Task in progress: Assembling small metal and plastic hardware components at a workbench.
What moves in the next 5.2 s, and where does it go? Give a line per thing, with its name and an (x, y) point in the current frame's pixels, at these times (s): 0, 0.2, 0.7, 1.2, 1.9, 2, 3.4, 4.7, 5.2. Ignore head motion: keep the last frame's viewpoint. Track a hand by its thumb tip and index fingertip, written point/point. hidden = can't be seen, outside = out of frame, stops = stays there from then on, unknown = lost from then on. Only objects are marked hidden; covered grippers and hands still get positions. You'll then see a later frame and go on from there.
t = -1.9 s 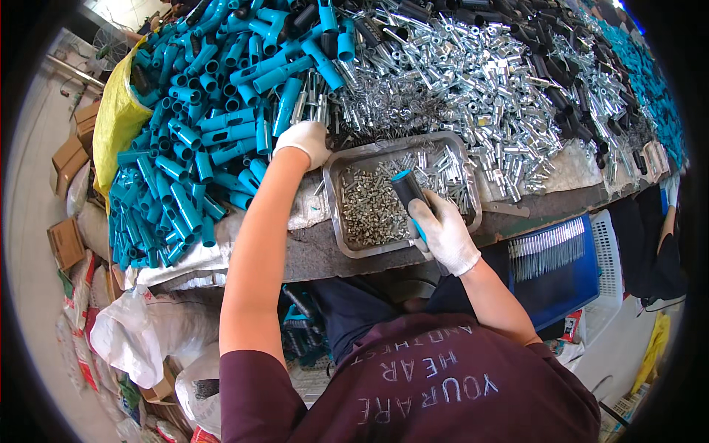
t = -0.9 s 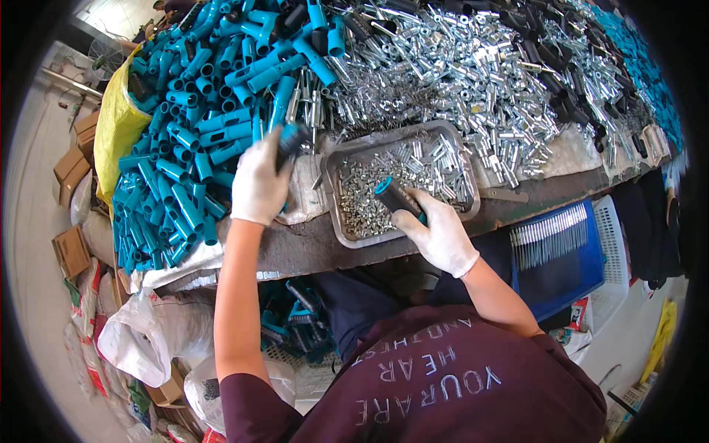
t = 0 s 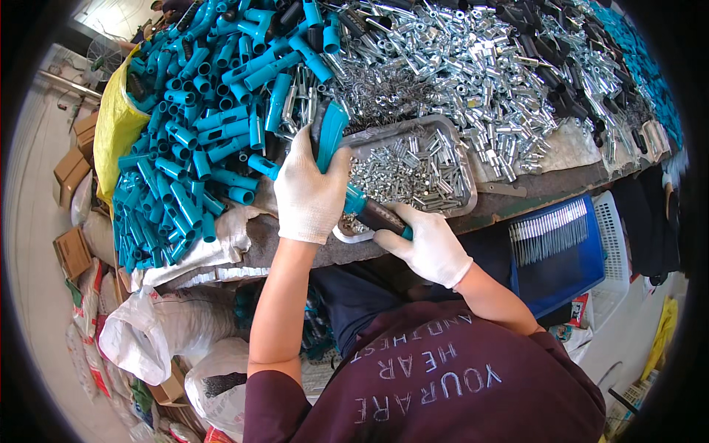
teal and black tool barrel with metal tube: (385, 218) (385, 215) (399, 271) (421, 253) (431, 225) (467, 210) (535, 199) (503, 216) (502, 217)
teal pistol-grip handle with black pad: (329, 155) (327, 156) (324, 224) (379, 196) (408, 175) (451, 132) (618, 190) (566, 205) (598, 170)
left hand: (349, 152)/(325, 133) (335, 157)/(314, 146) (248, 170)/(353, 156) (321, 135)/(353, 137) (385, 129)/(407, 135) (371, 117)/(372, 115) (435, 190)/(436, 181) (412, 237)/(420, 213) (421, 261)/(420, 243)
right hand: (379, 235)/(385, 215) (382, 228)/(391, 202) (398, 275)/(385, 283) (427, 256)/(414, 265) (435, 241)/(427, 241) (466, 206)/(447, 218) (510, 204)/(501, 182) (471, 220)/(462, 201) (454, 234)/(455, 216)

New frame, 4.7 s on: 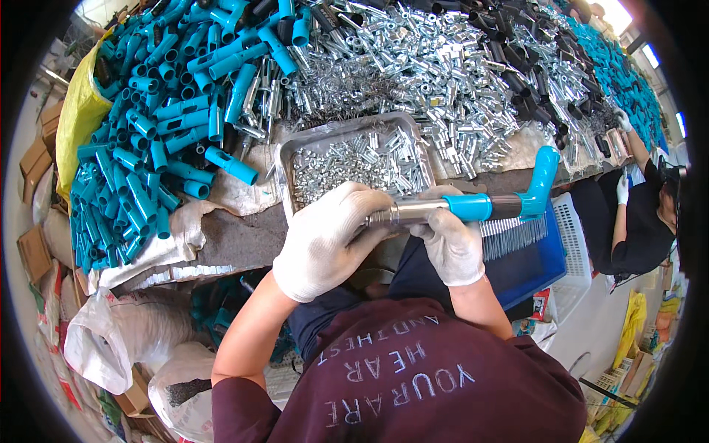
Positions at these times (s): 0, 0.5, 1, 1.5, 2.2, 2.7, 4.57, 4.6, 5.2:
teal and black tool barrel with metal tube: (468, 207) (466, 209) (454, 231) (476, 204) (482, 200) (463, 193) (444, 257) (434, 264) (397, 253)
teal pistol-grip handle with black pad: (541, 186) (555, 162) (551, 131) (562, 147) (529, 116) (506, 100) (555, 221) (538, 239) hidden
left hand: (374, 228)/(384, 202) (384, 253)/(382, 235) (405, 304)/(383, 308) (414, 253)/(393, 239) (431, 280)/(412, 282) (436, 280)/(420, 308) (409, 271)/(404, 269) (406, 278)/(402, 276) (353, 254)/(349, 241)
right hand: (435, 211)/(425, 193) (417, 225)/(417, 208) (409, 258)/(418, 248) (428, 213)/(440, 211) (448, 226)/(447, 222) (421, 217)/(431, 215) (416, 265)/(414, 252) (416, 281)/(410, 257) (394, 265)/(404, 252)

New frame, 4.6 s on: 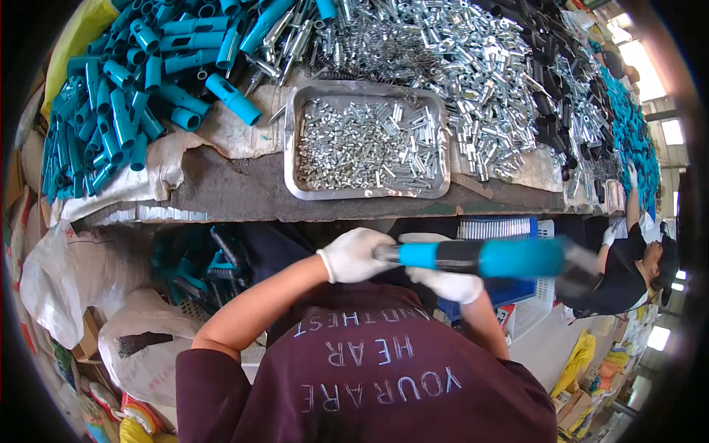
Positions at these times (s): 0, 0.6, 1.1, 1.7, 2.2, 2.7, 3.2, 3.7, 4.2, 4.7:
teal and black tool barrel with metal tube: (425, 256) (379, 233) hidden hidden hidden hidden (289, 261) hidden hidden hidden
teal pistol-grip handle with black pad: (534, 258) hidden hidden hidden hidden (368, 258) (205, 303) hidden hidden hidden
left hand: (392, 264)/(387, 260) (331, 224)/(329, 209) (323, 210)/(319, 193) (375, 257)/(374, 236) (380, 258)/(380, 241) (373, 268)/(361, 256) (230, 320)/(220, 299) (218, 265)/(215, 256) (292, 240)/(302, 233) (250, 162)/(252, 154)
right hand: (407, 270)/(404, 244) (374, 245)/(386, 235) (352, 240)/(358, 230) (340, 240)/(348, 234) (357, 220)/(333, 229) (369, 207)/(357, 209) (344, 223)/(331, 231) (367, 231)/(354, 234) (469, 141)/(475, 137) (525, 112)/(534, 110)

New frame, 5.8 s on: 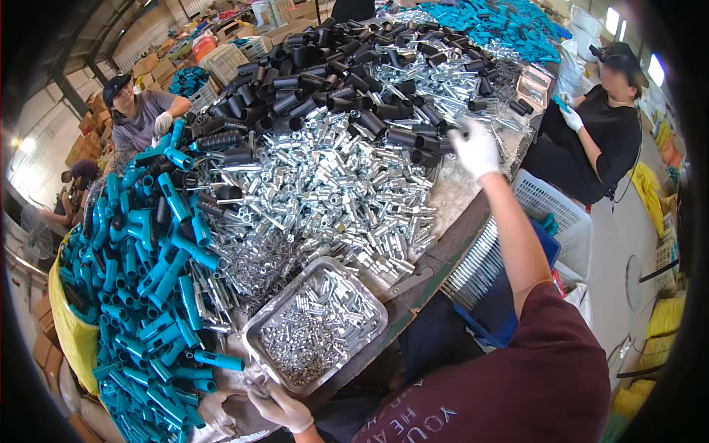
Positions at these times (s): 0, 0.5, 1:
small steel pin rod: (255, 387) (254, 388) (308, 370)
left hand: (267, 385)/(251, 377) (260, 384)/(248, 377) (303, 384)/(305, 374)
right hand: (449, 136)/(455, 127) (468, 121)/(476, 119) (392, 291)/(378, 279)

